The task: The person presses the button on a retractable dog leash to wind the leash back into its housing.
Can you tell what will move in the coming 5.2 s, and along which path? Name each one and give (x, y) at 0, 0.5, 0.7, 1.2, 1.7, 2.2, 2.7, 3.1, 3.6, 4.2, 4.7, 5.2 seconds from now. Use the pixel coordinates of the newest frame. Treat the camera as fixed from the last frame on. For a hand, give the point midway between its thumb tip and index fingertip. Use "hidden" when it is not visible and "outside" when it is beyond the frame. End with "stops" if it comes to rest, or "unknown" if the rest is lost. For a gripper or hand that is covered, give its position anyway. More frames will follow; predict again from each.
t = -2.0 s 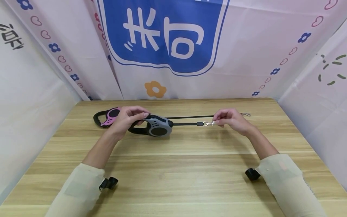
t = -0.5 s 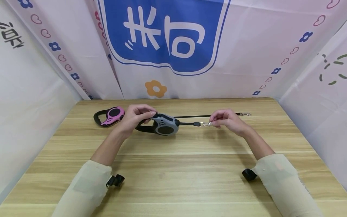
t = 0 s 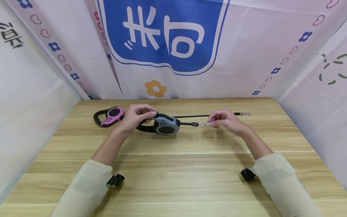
gray-blue retractable dog leash: (163, 124) (164, 126) (165, 126) (166, 125) (166, 125) (166, 125) (167, 125) (169, 126) (169, 127) (170, 127) stops
left hand: (152, 113) (153, 114) (154, 114) (155, 114) (155, 114) (156, 114) (157, 115) (158, 115) (159, 116) (159, 115) stops
right hand: (205, 123) (202, 124) (201, 124) (199, 125) (198, 125) (197, 125) (197, 124) (198, 123) (197, 125) (196, 128) (194, 130) (194, 131)

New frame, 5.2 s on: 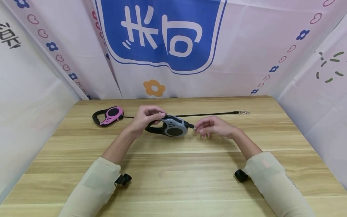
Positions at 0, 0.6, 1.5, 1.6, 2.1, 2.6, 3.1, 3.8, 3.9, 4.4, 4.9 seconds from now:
gray-blue retractable dog leash: (171, 127) (179, 128) (184, 136) (185, 137) (186, 144) (186, 146) (185, 153) (185, 157) (184, 158) stops
left hand: (161, 115) (166, 117) (171, 126) (171, 127) (173, 133) (174, 141) (171, 154) (172, 165) (173, 166) stops
right hand: (193, 130) (199, 127) (205, 125) (206, 125) (206, 125) (207, 126) (210, 125) (213, 123) (214, 123) (218, 121) (222, 120)

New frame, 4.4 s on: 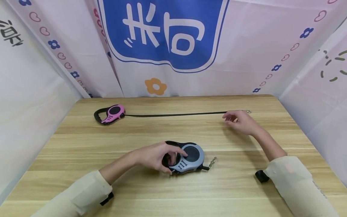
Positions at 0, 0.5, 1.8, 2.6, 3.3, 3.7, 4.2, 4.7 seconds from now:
left hand: (175, 165) (175, 166) (150, 128) (127, 119) (107, 116) (104, 119) (104, 121) (105, 122)
right hand: (219, 120) (223, 119) (229, 116) (236, 113) (242, 111) stops

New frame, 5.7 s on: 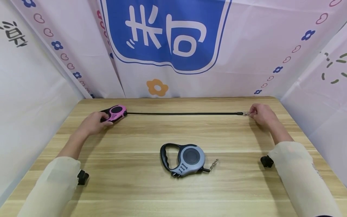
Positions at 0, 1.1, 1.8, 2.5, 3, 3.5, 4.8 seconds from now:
pink retractable dog leash: (114, 113) (113, 110) (114, 111) (109, 113) (107, 117) (109, 118) (109, 119)
left hand: (107, 121) (104, 106) (101, 104) (96, 103) (96, 106) stops
right hand: (246, 114) (246, 113) (246, 111) (253, 106) stops

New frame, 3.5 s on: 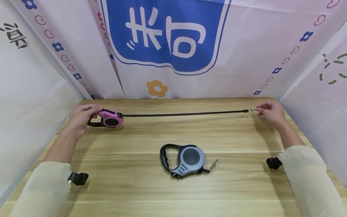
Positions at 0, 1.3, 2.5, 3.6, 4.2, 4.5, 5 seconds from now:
pink retractable dog leash: (109, 119) (109, 120) (114, 119) (120, 119) (121, 119) (123, 119) (125, 119)
left hand: (98, 107) (98, 108) (103, 107) (108, 107) (109, 107) (110, 107) (113, 107)
right hand: (252, 108) (254, 107) (246, 107) (244, 107) (244, 107) (243, 107) (241, 108)

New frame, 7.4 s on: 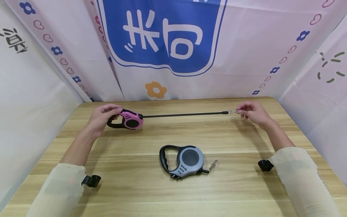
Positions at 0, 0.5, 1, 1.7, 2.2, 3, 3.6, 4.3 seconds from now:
pink retractable dog leash: (129, 120) (131, 120) (133, 120) (137, 120) (140, 119) (143, 120) (145, 120) (146, 120)
left hand: (117, 108) (119, 109) (121, 109) (126, 109) (129, 109) (132, 109) stops
right hand: (233, 111) (231, 111) (230, 112) (226, 112) (224, 113) (222, 114) stops

